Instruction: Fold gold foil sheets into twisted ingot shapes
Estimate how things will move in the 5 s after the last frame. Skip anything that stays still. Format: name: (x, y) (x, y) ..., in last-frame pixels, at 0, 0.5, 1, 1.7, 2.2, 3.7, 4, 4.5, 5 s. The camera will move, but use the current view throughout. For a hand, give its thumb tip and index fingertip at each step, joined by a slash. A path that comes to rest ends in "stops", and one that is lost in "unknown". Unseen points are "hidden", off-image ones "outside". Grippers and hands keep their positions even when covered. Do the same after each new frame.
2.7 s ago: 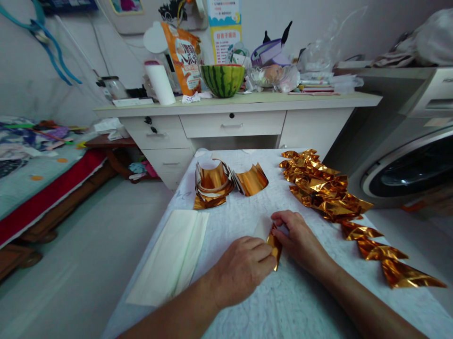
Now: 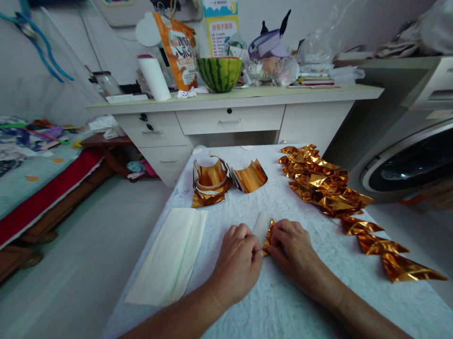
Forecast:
left hand: (257, 252)/(259, 257) (254, 253)/(259, 253) (257, 253)/(261, 253) (254, 255)/(260, 251) (255, 255)/(260, 251) (260, 250)/(256, 221) (260, 250)/(254, 217) (256, 236)/(248, 211) (254, 226)/(241, 208)
right hand: (271, 246)/(273, 251) (271, 245)/(272, 248) (272, 245)/(271, 248) (277, 248)/(266, 238) (283, 247)/(265, 233) (279, 231)/(277, 232) (278, 225)/(275, 222) (279, 226)/(286, 228) (275, 227)/(273, 229)

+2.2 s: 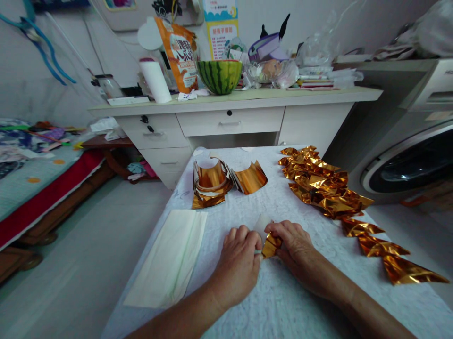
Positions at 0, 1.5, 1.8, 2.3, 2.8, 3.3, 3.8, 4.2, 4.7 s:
gold foil sheet with white backing: (268, 239) (265, 238) (265, 234) (265, 228) (262, 228) (264, 228) (266, 228) (262, 227) (258, 231)
left hand: (255, 257)/(260, 253) (260, 252)/(256, 223) (260, 252)/(254, 218) (256, 238)/(248, 212) (254, 228)/(241, 209) (254, 226)/(248, 221) (253, 232)/(254, 222) (261, 241)/(255, 217) (250, 236)/(256, 219)
right hand: (283, 249)/(265, 235) (279, 233)/(278, 234) (278, 227)/(275, 223) (279, 227)/(286, 230) (275, 229)/(273, 231) (275, 229)/(276, 231) (272, 234)/(281, 223) (270, 234)/(280, 223) (285, 248)/(268, 240)

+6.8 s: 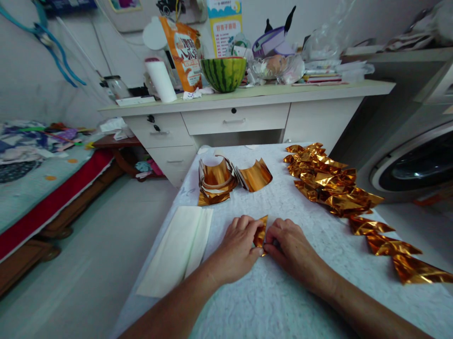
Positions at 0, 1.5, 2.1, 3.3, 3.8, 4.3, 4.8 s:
gold foil sheet with white backing: (261, 234) (261, 236) (260, 235) (266, 233) (267, 234) (269, 234) (269, 229)
left hand: (259, 250)/(267, 228) (260, 253)/(267, 230) (262, 251)/(265, 229) (263, 254)/(265, 230) (267, 256)/(269, 222) (265, 255)/(273, 232) (253, 239)/(256, 234)
right hand: (268, 245)/(267, 247) (271, 244)/(268, 244) (268, 244)/(266, 242) (283, 226)/(278, 220) (280, 222)/(280, 219) (284, 221)/(280, 220) (285, 218)/(280, 214)

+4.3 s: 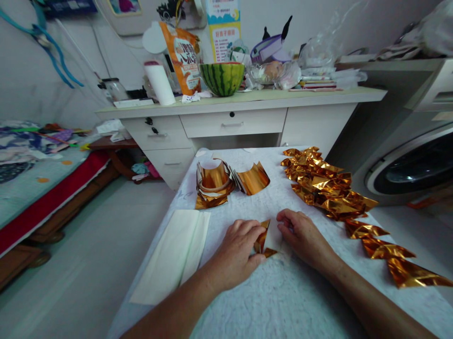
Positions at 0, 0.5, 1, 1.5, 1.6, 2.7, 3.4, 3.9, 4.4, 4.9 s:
left hand: (262, 260)/(270, 236) (251, 244)/(254, 238) (254, 241)/(264, 243) (254, 242)/(259, 243) (254, 242)/(259, 243) (250, 231)/(258, 233) (254, 235)/(265, 237) (255, 242)/(264, 245) (247, 247)/(264, 234) (269, 256)/(268, 249)
right hand: (281, 224)/(277, 224) (282, 222)/(277, 218) (279, 224)/(277, 232) (279, 233)/(279, 235) (280, 234)/(280, 237) (277, 235)/(274, 239) (288, 253)/(274, 248) (284, 264)/(272, 251) (287, 254)/(274, 252) (279, 247)/(277, 252)

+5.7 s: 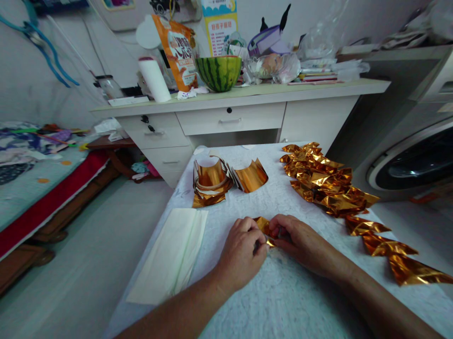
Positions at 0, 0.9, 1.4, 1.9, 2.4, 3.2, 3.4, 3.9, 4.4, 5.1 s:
left hand: (264, 245)/(266, 249) (261, 244)/(265, 247) (262, 245)/(266, 244) (260, 248)/(267, 244) (259, 248)/(267, 244) (255, 250)/(264, 245) (245, 249)/(258, 242) (243, 236)/(253, 234) (242, 239)/(255, 234) (249, 234)/(254, 235)
right hand: (272, 238)/(272, 238) (275, 241)/(272, 239) (275, 240)/(270, 238) (269, 240)/(269, 238) (274, 240)/(259, 231) (275, 247)/(270, 245) (272, 247)/(268, 249) (272, 247)/(269, 249) (269, 247)/(270, 252) (279, 240)/(273, 242)

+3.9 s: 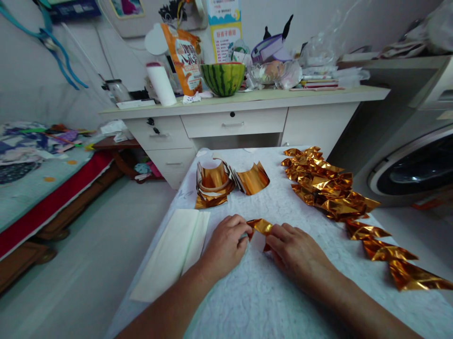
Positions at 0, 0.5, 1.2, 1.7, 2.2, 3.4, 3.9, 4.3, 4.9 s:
left hand: (244, 237)/(254, 236) (243, 241)/(257, 236) (250, 235)/(255, 237) (255, 237)/(256, 242) (257, 238)/(258, 238) (257, 236)/(254, 239) (254, 234)/(254, 234) (253, 232)/(254, 234) (248, 232)/(257, 230)
right hand: (273, 249)/(269, 251) (269, 249)/(270, 254) (280, 243)/(274, 244) (280, 238)/(275, 245) (278, 234)/(275, 240) (274, 232)/(275, 241) (273, 230)/(273, 236) stops

